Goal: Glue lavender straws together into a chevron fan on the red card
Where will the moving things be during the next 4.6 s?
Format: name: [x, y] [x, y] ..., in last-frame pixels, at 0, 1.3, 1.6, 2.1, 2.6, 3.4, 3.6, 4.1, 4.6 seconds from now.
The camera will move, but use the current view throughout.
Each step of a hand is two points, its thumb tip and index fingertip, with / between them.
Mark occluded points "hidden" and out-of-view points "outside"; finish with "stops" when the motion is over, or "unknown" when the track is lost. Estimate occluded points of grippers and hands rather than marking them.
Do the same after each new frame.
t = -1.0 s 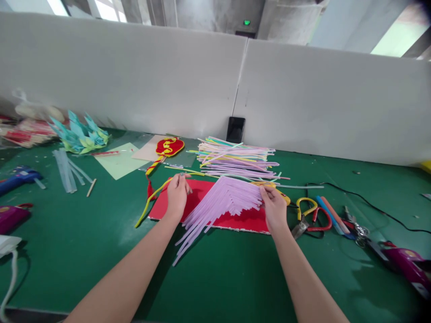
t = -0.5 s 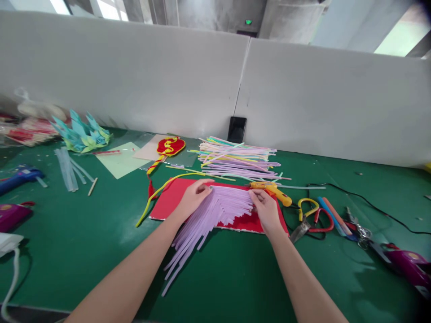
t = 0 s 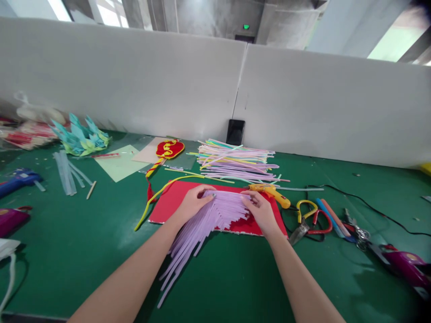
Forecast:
left hand: [212, 196]/[215, 190] [213, 198]/[216, 194] [217, 200]/[219, 195] [216, 199]/[219, 193] [214, 197]/[219, 191] [216, 203]/[220, 196] [216, 203]/[219, 199] [213, 196]/[214, 203] [211, 192]/[211, 199]
right hand: [242, 198]/[241, 195] [243, 197]/[242, 199] [238, 201]/[237, 201] [239, 200]/[237, 201] [241, 196]/[237, 197] [248, 192]/[245, 196] [250, 191]/[246, 194] [252, 190]/[248, 191] [245, 194]/[245, 190]

